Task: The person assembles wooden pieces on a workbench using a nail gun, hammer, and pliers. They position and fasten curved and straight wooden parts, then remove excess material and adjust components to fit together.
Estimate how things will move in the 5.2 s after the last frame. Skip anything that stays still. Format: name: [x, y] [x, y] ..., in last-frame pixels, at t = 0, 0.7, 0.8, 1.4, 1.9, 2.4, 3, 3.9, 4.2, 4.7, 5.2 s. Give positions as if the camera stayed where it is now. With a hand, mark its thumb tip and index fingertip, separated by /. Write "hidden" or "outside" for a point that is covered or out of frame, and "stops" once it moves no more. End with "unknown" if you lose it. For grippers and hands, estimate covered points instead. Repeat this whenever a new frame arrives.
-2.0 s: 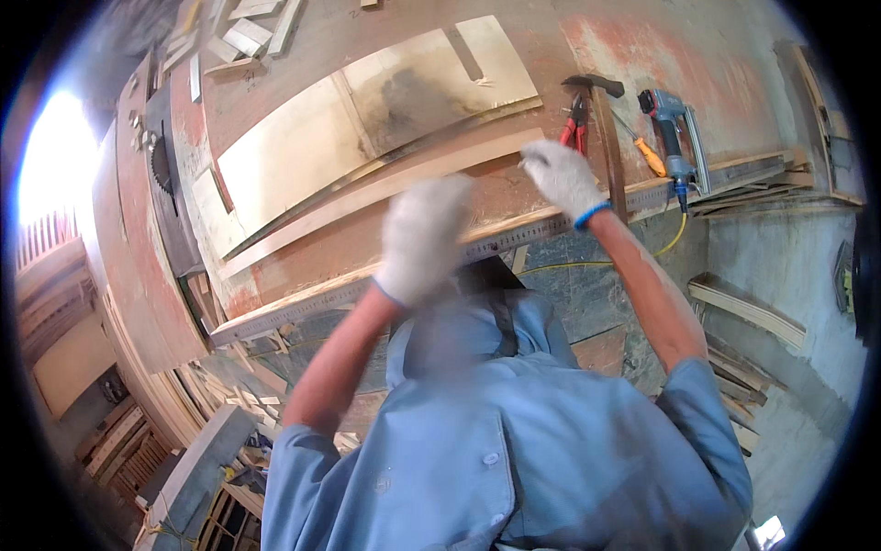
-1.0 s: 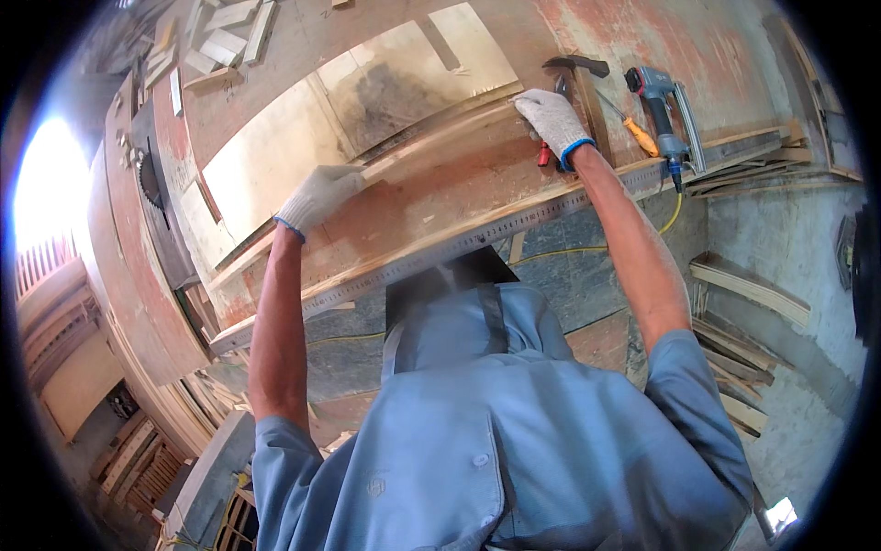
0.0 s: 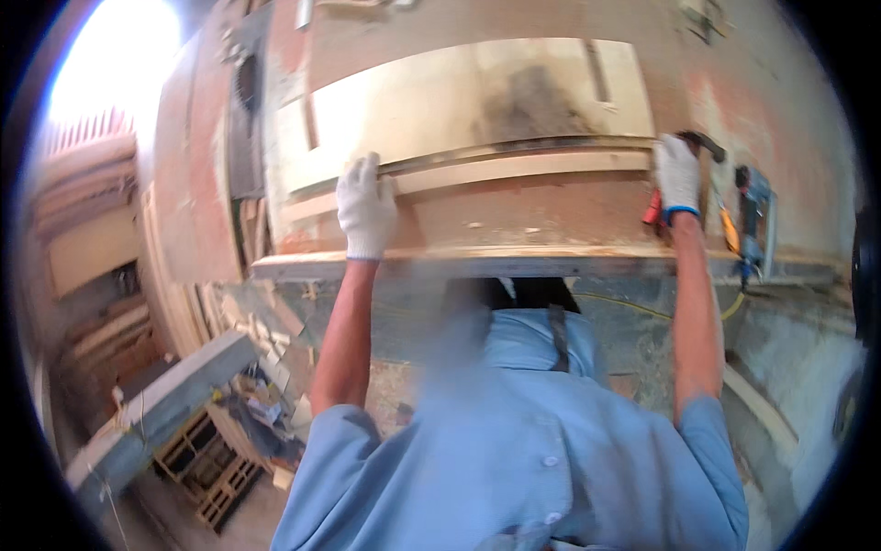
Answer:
notched plywood panel: [461, 99] [480, 96] [476, 107] [466, 122] [458, 122] [465, 126] [464, 123] [467, 120] [469, 126] [472, 134] [468, 141]
pneumatic nail gun: [753, 209] [753, 209] [753, 209] [753, 209] [753, 209] [753, 209] [753, 209] [753, 209] [749, 208] [732, 211] [679, 193]
left hand: [382, 178]/[370, 156] [288, 181]/[280, 176] [274, 190]/[266, 183] [287, 211]/[274, 203] [299, 219]/[286, 200] [302, 222]/[290, 211] [293, 223]/[282, 211] [539, 175]/[561, 159] [538, 178]/[562, 163] [542, 178]/[566, 163] [542, 183]/[570, 164]
right hand: [655, 144]/[660, 136] [659, 126]/[660, 122] [664, 137]/[662, 134] [643, 164]/[644, 154] [653, 163]/[653, 151] [660, 161]/[662, 149] [648, 162]/[648, 149] [714, 182]/[721, 175] [732, 208]/[752, 208] [722, 226]/[717, 229] [668, 202]/[664, 203]

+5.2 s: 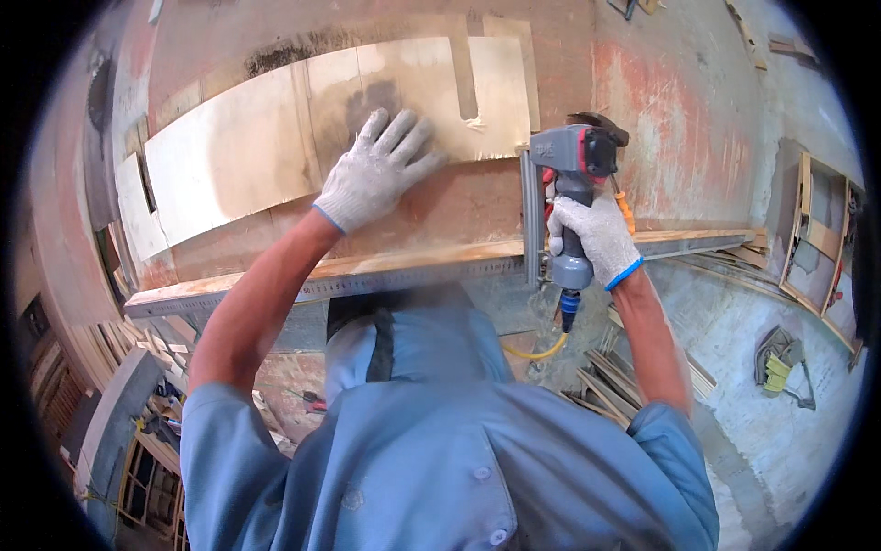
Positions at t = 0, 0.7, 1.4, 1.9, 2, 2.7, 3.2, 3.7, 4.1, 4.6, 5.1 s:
notched plywood panel: [324, 127] [321, 118] [336, 117] [340, 113] [335, 111] [357, 103] [365, 105] [354, 95] stops
pneumatic nail gun: [569, 193] [523, 198] [472, 206] [355, 220] [353, 216] [389, 212] [367, 221] [275, 223] [237, 228] [207, 230] [332, 216]
left hand: [402, 177]/[435, 154] [367, 179]/[379, 138] [239, 211]/[250, 185] [249, 209]/[258, 179] [252, 208]/[260, 179] [193, 230]/[182, 206] [197, 229]/[187, 205] [197, 227]/[189, 206] [177, 243]/[164, 223] [157, 264]/[149, 254] [156, 264]/[151, 254]

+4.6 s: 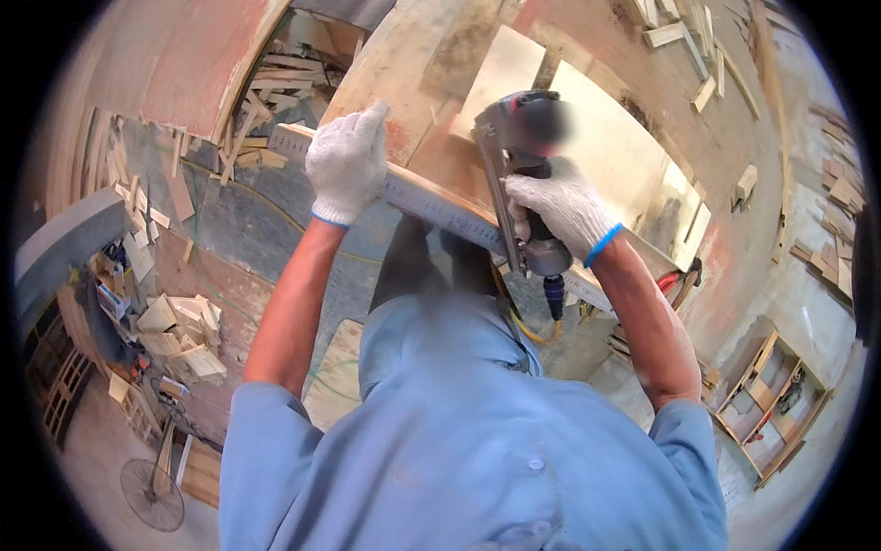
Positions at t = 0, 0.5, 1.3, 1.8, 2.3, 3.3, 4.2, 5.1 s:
notched plywood panel: [606, 145] [606, 145] [606, 145] [601, 166] [563, 167] [492, 244] [486, 252] [511, 293]
pneumatic nail gun: [526, 168] [609, 242] [675, 294] [689, 315] [681, 321] stops
short wooden block: hidden hidden hidden [681, 50] [681, 50] [675, 40] [679, 102] [663, 130]
short wooden block: hidden hidden hidden hidden hidden [708, 15] [708, 15] [684, 17]
left hand: [380, 126]/[385, 107] [377, 125]/[380, 109] [455, 166]/[446, 142] [537, 115]/[531, 93] [615, 121]/[598, 104] [658, 46]/[649, 29] [694, 96]/[681, 91] [690, 10]/outside
right hand: [509, 192]/[514, 204] [605, 263]/[603, 257] [675, 302]/[682, 304] [690, 289]/[698, 282] [680, 239]/[675, 248] [674, 280]/[661, 285] [674, 284]/[660, 289] [673, 296]/[660, 301]

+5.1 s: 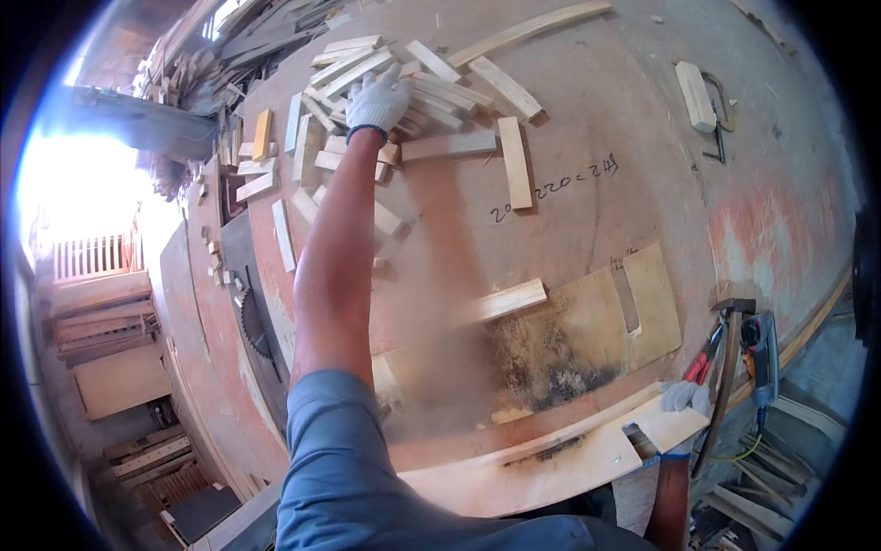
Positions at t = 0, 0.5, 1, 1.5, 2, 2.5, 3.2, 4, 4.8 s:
notched plywood panel: [544, 475] [530, 476] [528, 462] [525, 454] [516, 411] [510, 399] [502, 394] [510, 384] [506, 378]
short wooden block: [443, 95] [504, 213] [526, 211] [607, 307] [681, 424] [693, 468] [676, 479] [653, 472] [674, 451]
short wooden block: [434, 106] [516, 230] [529, 211] [456, 200] stops
short wooden block: [432, 116] [531, 240] [540, 240] stops
short wooden block: [402, 121] [425, 196] [455, 297] stops
left hand: [407, 83]/[396, 67] [461, 249]/[458, 232] [513, 212]/[500, 193] [537, 230]/[531, 202] [638, 382]/[639, 331] [658, 430]/[658, 391] [661, 426]/[664, 401] [659, 440]/[673, 404] [659, 424]/[667, 391]
right hand: [704, 384]/[683, 410] [702, 383]/[683, 412] [688, 391]/[677, 405] [685, 389]/[674, 405] [669, 357]/[653, 364] [661, 368]/[663, 354] [661, 354]/[671, 340] [666, 345]/[679, 326] [663, 345]/[676, 326]

